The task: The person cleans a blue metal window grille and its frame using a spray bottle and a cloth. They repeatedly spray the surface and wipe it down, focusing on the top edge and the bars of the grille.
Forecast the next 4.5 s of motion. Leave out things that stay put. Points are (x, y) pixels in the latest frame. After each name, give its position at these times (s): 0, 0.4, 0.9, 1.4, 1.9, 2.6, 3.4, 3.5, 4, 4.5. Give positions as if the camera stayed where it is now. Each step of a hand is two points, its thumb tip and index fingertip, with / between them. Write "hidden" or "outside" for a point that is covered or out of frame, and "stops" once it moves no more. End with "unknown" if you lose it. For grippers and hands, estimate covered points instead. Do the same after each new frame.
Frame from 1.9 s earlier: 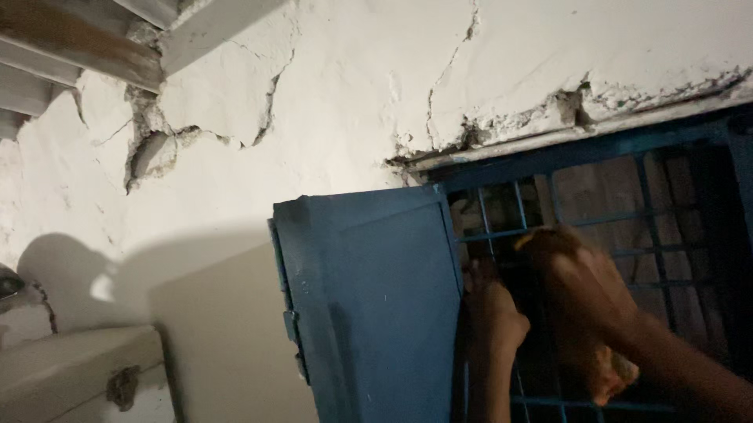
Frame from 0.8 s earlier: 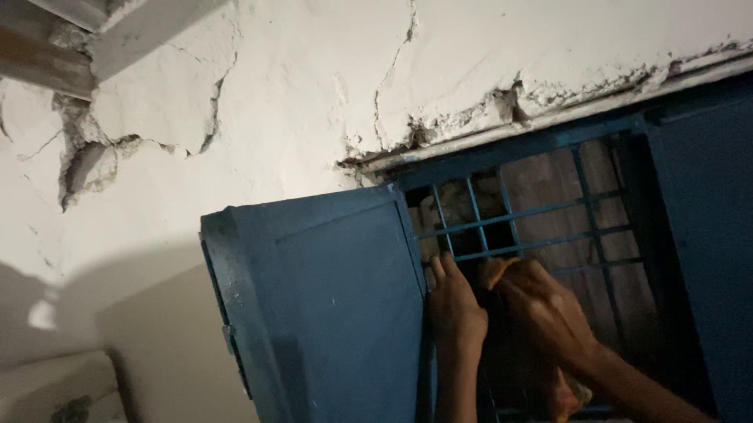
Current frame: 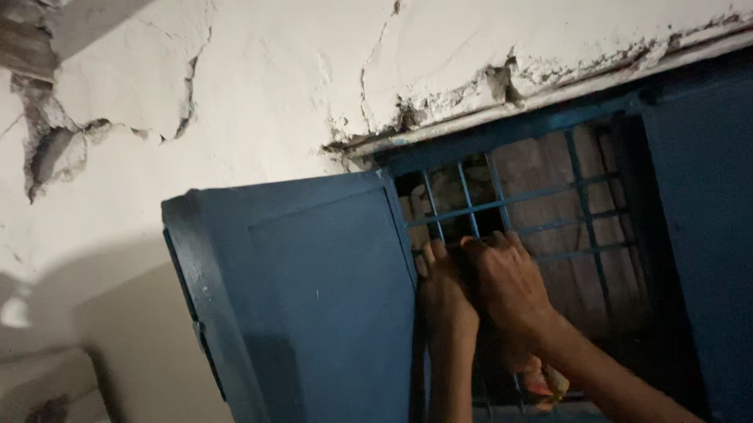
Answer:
orange patterned cloth: (527, 358) (503, 318) (505, 299) (496, 301) (526, 333) (568, 317) (606, 333) (603, 334) (607, 343) (627, 340)
left hand: (462, 273)/(441, 241) (462, 296)/(434, 252) (478, 321)/(454, 283) (491, 322)/(463, 290) (497, 320)/(474, 272) (511, 293)/(469, 255) (512, 302)/(468, 258) (513, 306)/(470, 260) (494, 284)/(465, 250) (507, 284)/(472, 250)
right hand: (477, 270)/(468, 242) (491, 320)/(481, 285) (504, 302)/(502, 262) (483, 312)/(486, 270) (532, 356)/(517, 309) (538, 298)/(526, 258) (517, 320)/(516, 259) (521, 335)/(526, 275) (533, 316)/(526, 263) (540, 291)/(530, 239)

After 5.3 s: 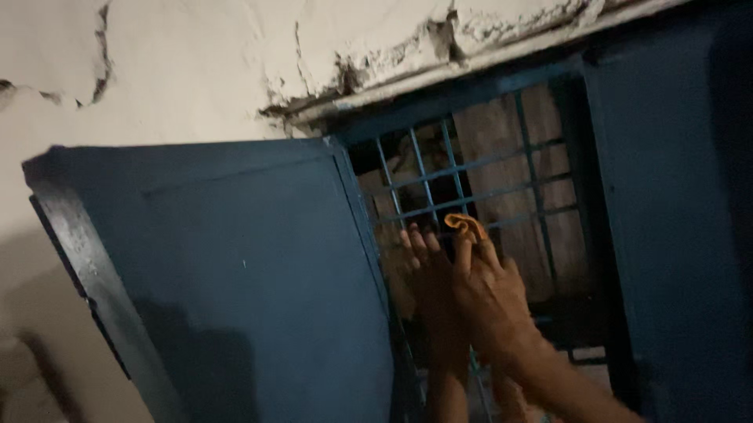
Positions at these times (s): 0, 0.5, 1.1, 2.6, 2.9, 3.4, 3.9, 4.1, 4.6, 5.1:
orange patterned cloth: (488, 305) (487, 286) (429, 271) (436, 301) (439, 317) (431, 321) (451, 320) (418, 314) (444, 309) (474, 318)
left hand: (463, 246)/(424, 224) (456, 259)/(424, 225) (473, 293)/(398, 249) (432, 282)/(417, 268) (429, 284)/(412, 267) (429, 290)/(411, 268) (429, 289)/(409, 267) (428, 289)/(408, 266) (428, 288)/(406, 265) (424, 265)/(414, 263)
right hand: (463, 281)/(470, 232) (466, 262)/(463, 216) (436, 272)/(402, 236) (404, 251)/(402, 227) (418, 233)/(414, 231) (398, 269)/(405, 210) (412, 243)/(399, 227) (414, 237)/(405, 230) (431, 251)/(419, 222) (475, 288)/(453, 262)

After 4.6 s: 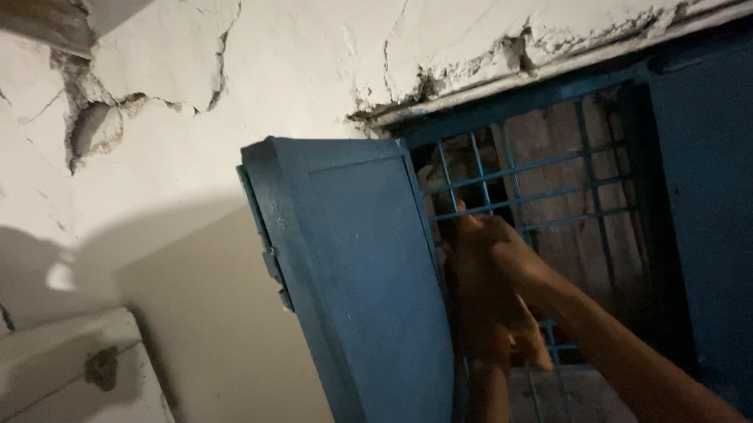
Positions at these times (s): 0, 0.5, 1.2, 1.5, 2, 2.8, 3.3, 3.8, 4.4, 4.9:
orange patterned cloth: (504, 305) (535, 312) (506, 292) (524, 279) (517, 289) (512, 275) (518, 289) (519, 286) (551, 274) (569, 315)
left hand: (491, 283)/(467, 262) (487, 263)/(474, 262) (480, 223)/(477, 230) (483, 220)/(477, 218) (485, 203)/(480, 209) (485, 204)/(492, 213) (482, 222)/(490, 225) (531, 241)/(506, 216) (569, 264)/(532, 223) (554, 272)/(525, 248)
right hand: (492, 251)/(479, 225) (540, 282)/(515, 260) (586, 236)/(579, 221) (562, 252)/(554, 210) (560, 248)/(570, 207) (557, 249)/(564, 209) (556, 252)/(560, 212) (560, 255)/(567, 214) (558, 264)/(568, 220) (562, 298)/(563, 277)

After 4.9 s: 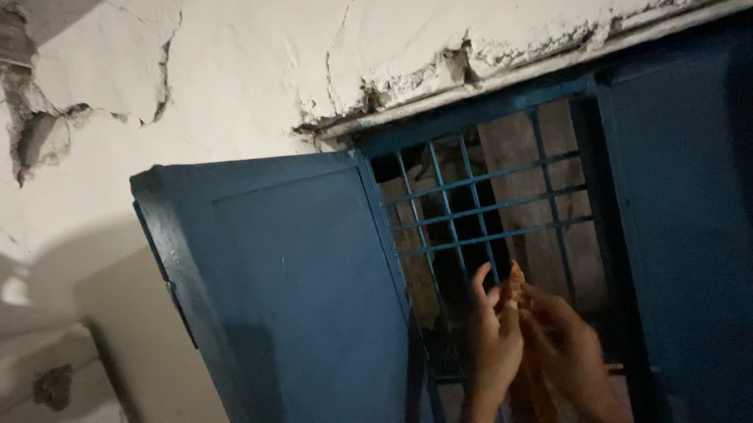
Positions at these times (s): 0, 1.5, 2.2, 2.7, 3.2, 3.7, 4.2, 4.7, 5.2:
orange patterned cloth: (527, 335) (498, 323) (510, 335) (498, 316) (505, 315) (504, 317) (501, 314) (503, 328) (513, 336)
left hand: (510, 291)/(485, 265) (468, 259)/(427, 229) (474, 265)/(427, 231) (476, 270)/(428, 230) (472, 272)/(430, 229) (475, 273)/(433, 231) (475, 270)/(433, 231) (475, 267)/(430, 226) (481, 275)/(434, 230)
right hand: (521, 316)/(524, 294) (501, 280)/(503, 267) (501, 283)/(502, 277) (484, 260)/(482, 246) (498, 251)/(485, 249) (497, 247)/(480, 248) (499, 246)/(482, 250) (497, 273)/(492, 282) (496, 280)/(491, 270)

